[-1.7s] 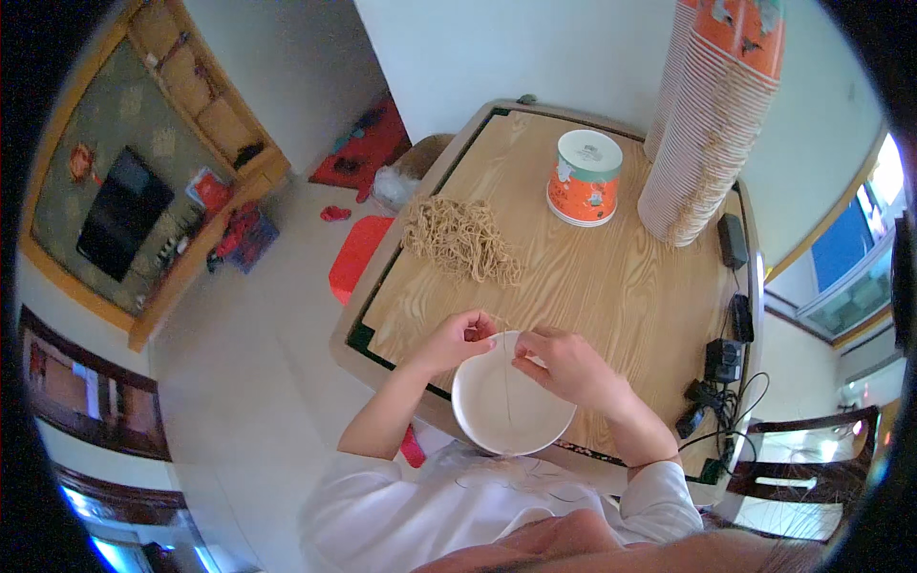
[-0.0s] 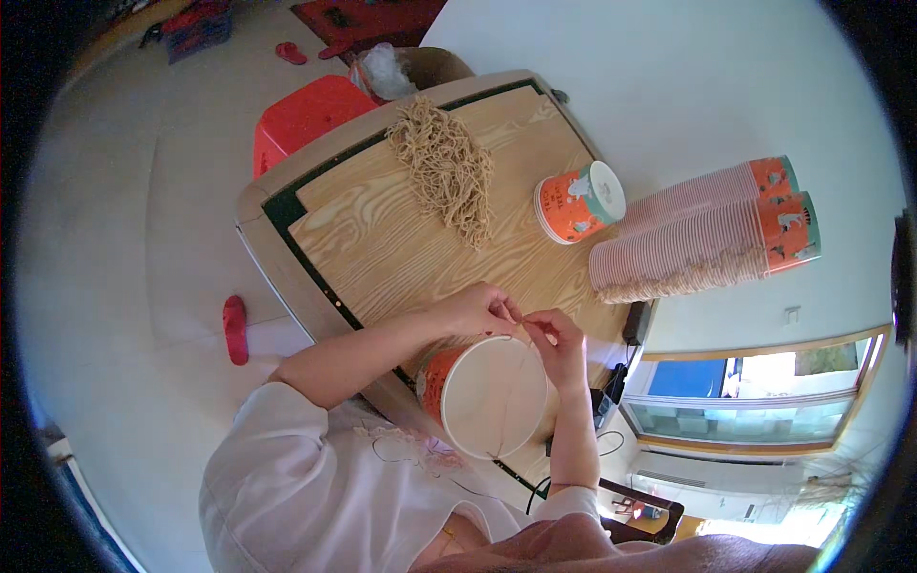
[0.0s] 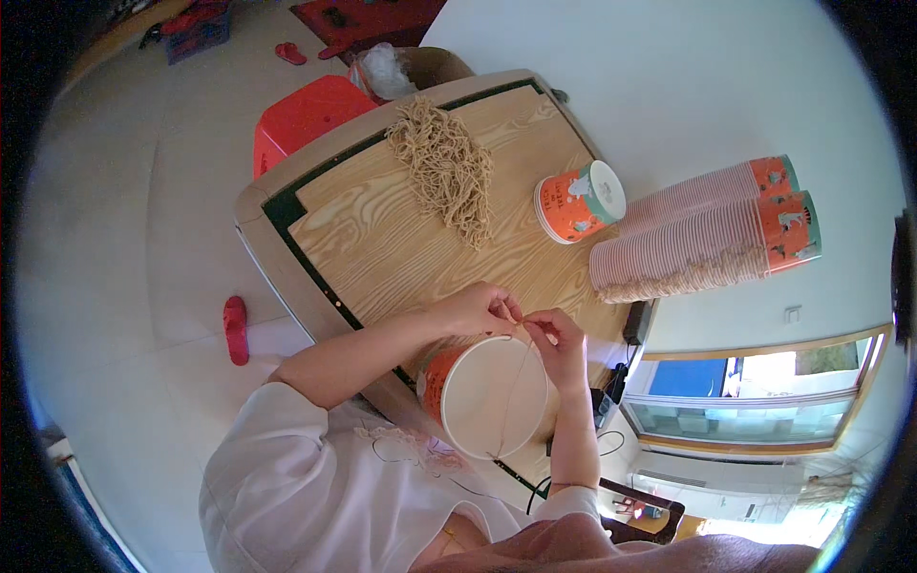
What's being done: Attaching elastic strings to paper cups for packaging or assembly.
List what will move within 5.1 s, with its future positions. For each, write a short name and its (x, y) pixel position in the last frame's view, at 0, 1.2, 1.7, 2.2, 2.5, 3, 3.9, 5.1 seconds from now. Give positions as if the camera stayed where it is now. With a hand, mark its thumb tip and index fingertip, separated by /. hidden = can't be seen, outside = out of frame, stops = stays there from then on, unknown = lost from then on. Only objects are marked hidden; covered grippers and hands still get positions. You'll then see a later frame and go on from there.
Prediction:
orange paper cup with white inside: (484, 393) (483, 394) (482, 406) (476, 342) (519, 282) (808, 226) (792, 229) (792, 229)
tan elastic string: (516, 375) (512, 382) (519, 395) (408, 338) (497, 345) hidden hidden hidden
left hand: (516, 333)/(517, 323) (512, 333)/(510, 332) (496, 354)/(490, 343) (464, 291)/(454, 290) (501, 298)/(523, 266) (520, 294)/(545, 257) (477, 293)/(487, 277) (532, 262)/(537, 246)
right hand: (527, 326)/(529, 318) (525, 333)/(527, 326) (528, 352)/(527, 346) (526, 355)/(522, 330) (564, 332)/(561, 295) (800, 296)/(829, 289) (810, 296)/(832, 292) (591, 215)/(596, 209)

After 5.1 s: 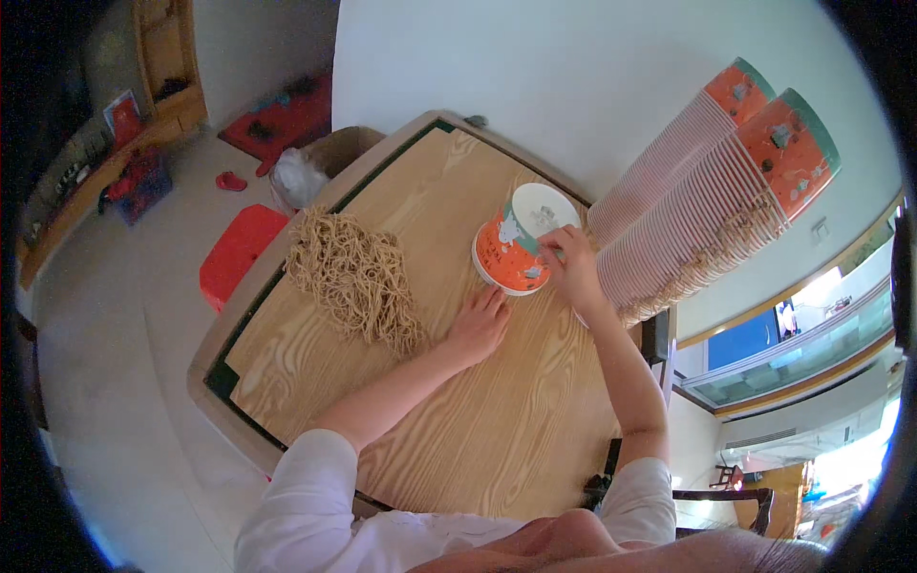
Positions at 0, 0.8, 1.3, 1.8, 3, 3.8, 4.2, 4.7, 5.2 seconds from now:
orange paper cup with white inside: (526, 236) (539, 216) (565, 289) (504, 410) (499, 390) (514, 403) stops
tan elastic string: hidden hidden hidden hidden hidden (495, 369) (524, 363) (534, 364) (539, 362)
left hand: (504, 328)/(504, 307) (506, 319)/(503, 293) (463, 328)/(455, 300) (453, 358)/(450, 344) (414, 279)/(414, 280) (515, 365)/(511, 357) (524, 367)/(520, 358) (535, 379)/(535, 359) (538, 369)/(532, 361)
right hand: (542, 254)/(545, 244) (574, 209)/(577, 203) (658, 302)/(651, 298) (552, 353)/(553, 331) (547, 378)/(557, 353) (547, 387)/(576, 348) (536, 378)/(543, 361) (550, 370)/(555, 363) (560, 353)/(551, 378)

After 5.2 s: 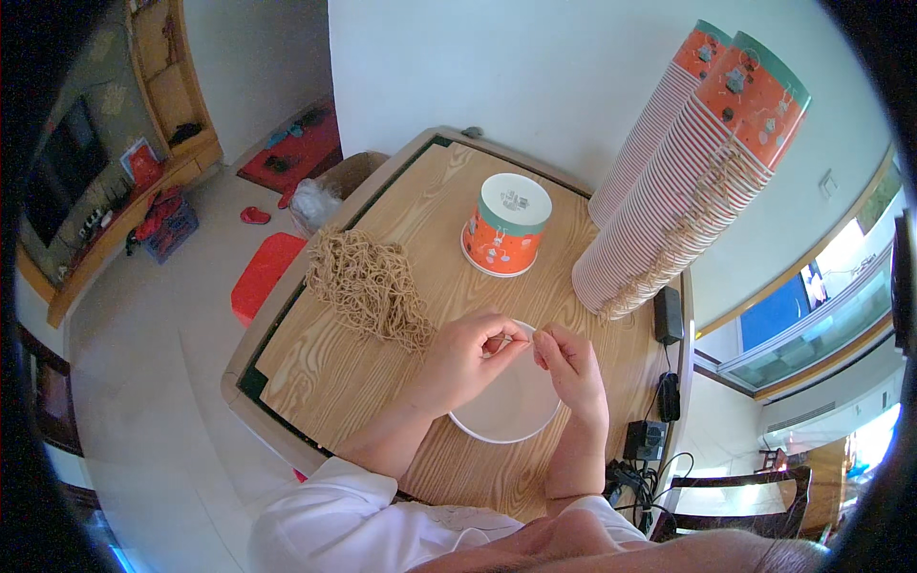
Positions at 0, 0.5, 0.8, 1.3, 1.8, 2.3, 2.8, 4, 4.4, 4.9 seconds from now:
orange paper cup with white inside: (504, 381) (504, 381) (504, 381) (504, 381) (504, 381) (504, 381) (504, 381) (455, 388) stops
tan elastic string: (524, 341) (523, 340) (525, 333) (527, 334) (527, 332) (527, 329) (523, 335) (485, 331) stops
left hand: (521, 347)/(516, 339) (521, 345)/(517, 336) (525, 340)/(521, 332) (522, 338)/(516, 332) (523, 340)/(520, 332) (521, 331)/(515, 328) (512, 340)/(507, 334) (471, 342)/(471, 336) stops
right hand: (545, 331)/(541, 357) (538, 335)/(537, 354) (542, 337)/(540, 346) (538, 340)/(538, 336) (539, 332)/(537, 351) (536, 341)/(539, 340) (533, 346)/(537, 331) (507, 342)/(499, 326) (495, 334)/(483, 327) (498, 325)/(495, 326)

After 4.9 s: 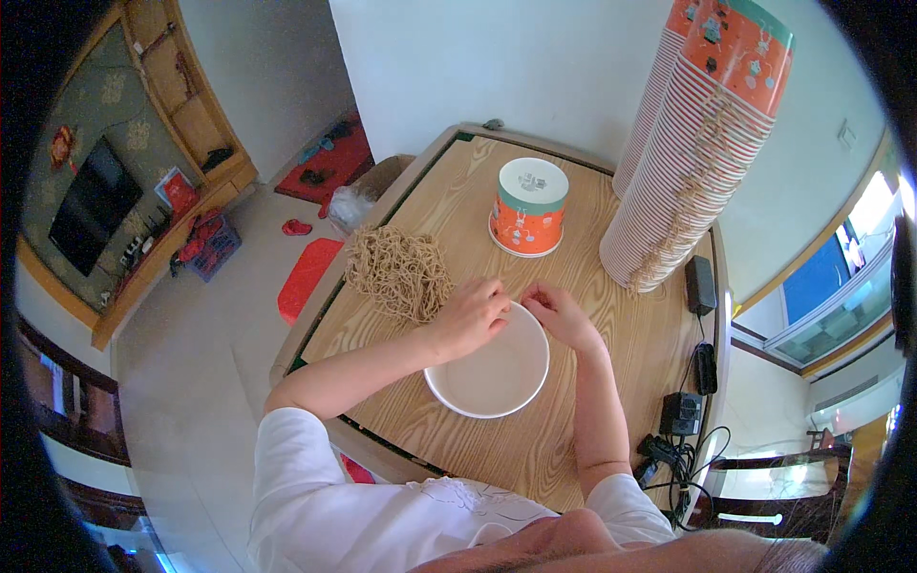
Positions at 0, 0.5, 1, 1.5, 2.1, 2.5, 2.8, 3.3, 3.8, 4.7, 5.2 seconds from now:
orange paper cup with white inside: (487, 358) (484, 359) (506, 375) (519, 389) (526, 386) (530, 390) (529, 387) stops
tan elastic string: (516, 302) (509, 302) (517, 314) (528, 323) (532, 318) (537, 321) (543, 321) (537, 311) (542, 309) (526, 313) (536, 312)
left hand: (503, 319)/(500, 314) (502, 315)/(498, 310) (510, 317)/(504, 314) (537, 318)/(537, 322) (536, 314)/(535, 319) (523, 326)/(532, 326) (537, 320)/(543, 320) (535, 295)/(549, 301) (538, 306)/(545, 304) (507, 308)/(507, 300) (528, 311)/(533, 294)
right hand: (525, 302)/(523, 303) (519, 311)/(511, 308) (533, 302)/(531, 303) (543, 306)/(540, 295) (549, 305)/(548, 301) (541, 307)/(545, 305) (553, 313)/(553, 309) (552, 310)/(554, 305) (551, 303)/(556, 301) (540, 313)/(531, 314) (542, 313)/(547, 299)

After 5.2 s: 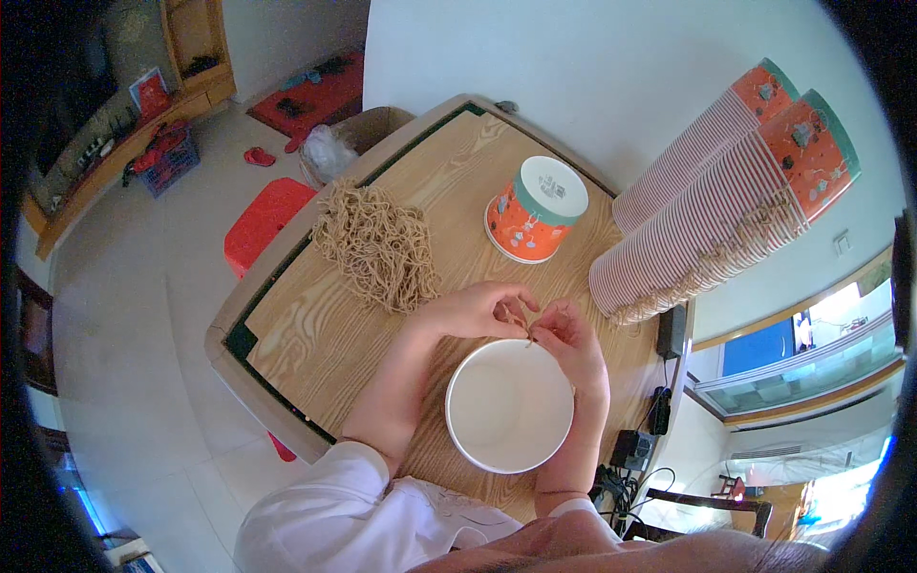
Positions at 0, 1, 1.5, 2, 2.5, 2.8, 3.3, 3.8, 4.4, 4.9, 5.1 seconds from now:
tan elastic string: (530, 331) (534, 319) (535, 316) (539, 321) (540, 322) (538, 317) (535, 319) (551, 328) (552, 336) (531, 337) (534, 341)
left hand: (525, 330)/(531, 311) (524, 324)/(528, 311) (527, 316)/(523, 312) (535, 322)/(536, 310) (534, 321)/(537, 310) (524, 316)/(523, 309) (512, 306)/(511, 305) (531, 319)/(531, 319) (530, 324)/(530, 324) (508, 304)/(505, 303) (508, 309)/(504, 305)
right hand: (534, 332)/(542, 319) (533, 328)/(537, 314) (535, 322)/(535, 317) (538, 322)/(543, 321) (541, 321)/(544, 321) (543, 322)/(546, 320) (546, 320)/(547, 313) (537, 327)/(542, 317) (538, 329)/(542, 326) (549, 360)/(546, 351) (548, 357)/(544, 337)

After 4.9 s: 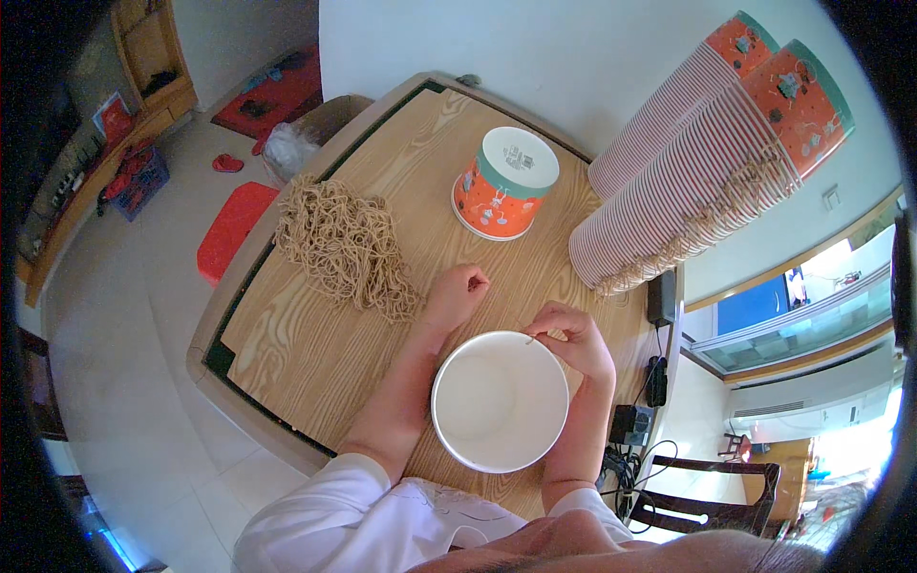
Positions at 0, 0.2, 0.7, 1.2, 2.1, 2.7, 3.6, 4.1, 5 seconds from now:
orange paper cup with white inside: (500, 401) (501, 403) (501, 403) (501, 402) (503, 331) (471, 359) stops
tan elastic string: (512, 318) (516, 322) (527, 333) (528, 335) (500, 279) (512, 362) (504, 367) (507, 366) (485, 373)
left hand: (485, 285)/(482, 284) (486, 290)/(482, 286) (515, 333)/(522, 325) (520, 340)/(527, 335) (424, 249)/(454, 232) (504, 330)/(505, 320) (490, 341)/(492, 331) (510, 339)/(513, 322) (485, 325)/(479, 317)
right hand: (532, 342)/(527, 333) (531, 338)/(525, 319) (533, 340)/(531, 325) (530, 343)/(529, 333) (564, 336)/(562, 334) (510, 350)/(528, 339) (521, 348)/(517, 333) (517, 341)/(513, 330) (511, 326)/(509, 313)

